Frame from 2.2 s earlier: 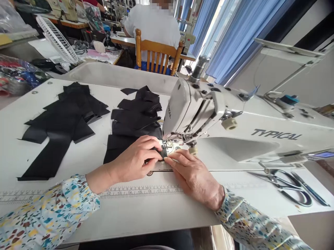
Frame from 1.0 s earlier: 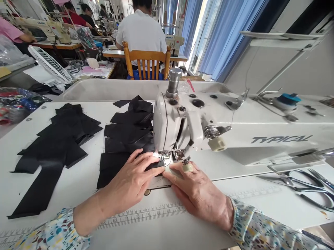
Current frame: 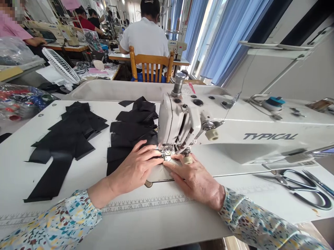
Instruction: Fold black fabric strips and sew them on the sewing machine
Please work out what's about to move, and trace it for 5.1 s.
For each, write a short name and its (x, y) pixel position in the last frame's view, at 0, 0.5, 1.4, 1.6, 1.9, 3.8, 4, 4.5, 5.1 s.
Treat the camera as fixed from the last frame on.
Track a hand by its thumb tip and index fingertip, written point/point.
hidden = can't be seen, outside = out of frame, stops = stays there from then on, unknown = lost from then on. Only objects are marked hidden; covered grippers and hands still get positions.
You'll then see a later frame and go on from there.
black fabric strip: (124, 162) (125, 159) (125, 152) (125, 152) (126, 151) (134, 153) stops
black fabric strip: (54, 176) (54, 176) (54, 176) (54, 176) (54, 176) (54, 176) (54, 176) (90, 184) (128, 199)
left hand: (150, 161)/(164, 163) (149, 156)/(162, 161) (149, 152)/(160, 156) (149, 150)/(160, 156) (155, 155)/(160, 153) (33, 197)/(26, 207) unknown
right hand: (174, 171)/(164, 163) (173, 169)/(164, 160) (173, 167)/(163, 158) (173, 167)/(164, 158) (178, 178)/(166, 170) (138, 237)/(123, 230) (93, 222)/(78, 201) (106, 209)/(106, 224) (153, 224)/(146, 225)

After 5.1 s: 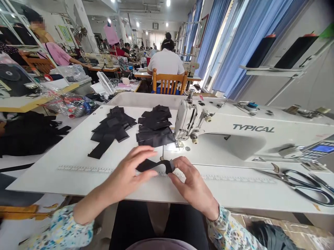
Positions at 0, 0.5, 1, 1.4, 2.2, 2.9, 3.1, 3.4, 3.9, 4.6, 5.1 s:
black fabric strip: (156, 165) (174, 178) (170, 177) (170, 176) (170, 178) (175, 174) (176, 176) (175, 176) (173, 176) (163, 165) (146, 143)
left hand: (154, 169)/(157, 156) (179, 169)/(177, 166) (167, 167)/(169, 157) (167, 167)/(171, 159) (169, 166)/(175, 162) (170, 179)/(176, 182) (171, 177)/(174, 179) (172, 175)/(173, 177) (171, 169)/(172, 173) (157, 147)/(156, 153) (145, 157)/(147, 160)
right hand: (173, 173)/(169, 172) (184, 172)/(184, 171) (177, 168)/(174, 164) (175, 166)/(172, 163) (177, 167)/(172, 163) (181, 180)/(178, 183) (181, 178)/(179, 180) (180, 175)/(179, 177) (179, 169)/(177, 172) (164, 147)/(166, 153) (159, 154)/(159, 158)

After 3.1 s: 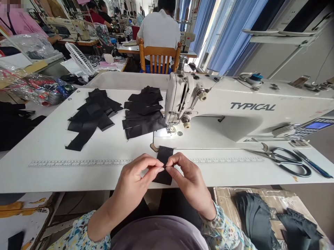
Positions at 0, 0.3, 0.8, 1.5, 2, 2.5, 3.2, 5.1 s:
black fabric strip: (165, 163) (165, 163) (162, 163) (149, 151) (125, 130) (148, 150) (148, 150) hidden
left hand: (158, 166)/(161, 168) (160, 163)/(161, 166) (159, 158)/(160, 161) (142, 134)/(143, 141) (127, 147)/(130, 150) (146, 168)/(150, 174) (147, 166)/(145, 174) unknown
right hand: (169, 166)/(167, 168) (169, 163)/(168, 165) (167, 157)/(165, 160) (151, 133)/(153, 140) (144, 143)/(144, 147) (164, 165)/(162, 171) (165, 165)/(165, 169) unknown

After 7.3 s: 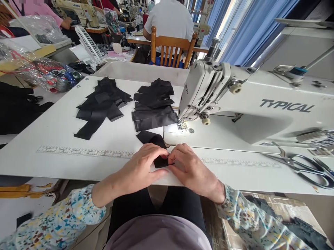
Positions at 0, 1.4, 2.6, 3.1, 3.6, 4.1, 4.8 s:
left hand: (163, 169)/(168, 159) (162, 155)/(165, 155) (162, 155)/(165, 146) (160, 154)/(166, 153) (159, 154)/(164, 154) (159, 154)/(163, 156) (159, 155)/(167, 152)
right hand: (173, 164)/(172, 167) (171, 154)/(168, 151) (173, 153)/(169, 150) (172, 154)/(167, 153) stops

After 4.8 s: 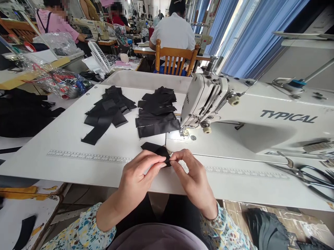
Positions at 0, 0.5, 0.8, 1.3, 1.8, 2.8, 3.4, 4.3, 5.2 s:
left hand: (161, 162)/(168, 160) (160, 162)/(166, 163) (162, 163)/(163, 165) (160, 162)/(161, 157) (160, 162)/(162, 157) (159, 163)/(167, 161) (160, 163)/(162, 161) (159, 163)/(162, 165) (159, 164)/(158, 168)

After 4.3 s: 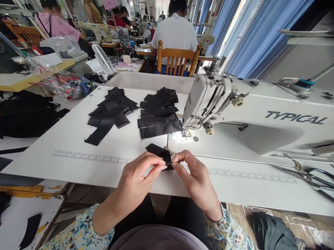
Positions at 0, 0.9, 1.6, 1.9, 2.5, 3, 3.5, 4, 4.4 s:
black fabric strip: (163, 153) (163, 153) (166, 160) (165, 159) (165, 158) (167, 157) (167, 156) (167, 155) (165, 152)
left hand: (161, 164)/(164, 166) (161, 165)/(160, 170) (164, 181)/(166, 190) (164, 180)/(164, 190) (165, 178)/(163, 188) (165, 175)/(165, 186) (165, 174)/(164, 184) (164, 172)/(164, 181) (164, 170)/(164, 177)
right hand: (175, 162)/(173, 165) (174, 162)/(173, 167) (182, 179)/(179, 185) (181, 178)/(180, 185) (183, 177)/(183, 184) (183, 177)/(183, 184) (183, 176)/(182, 182) (183, 174)/(183, 180) (181, 170)/(179, 175)

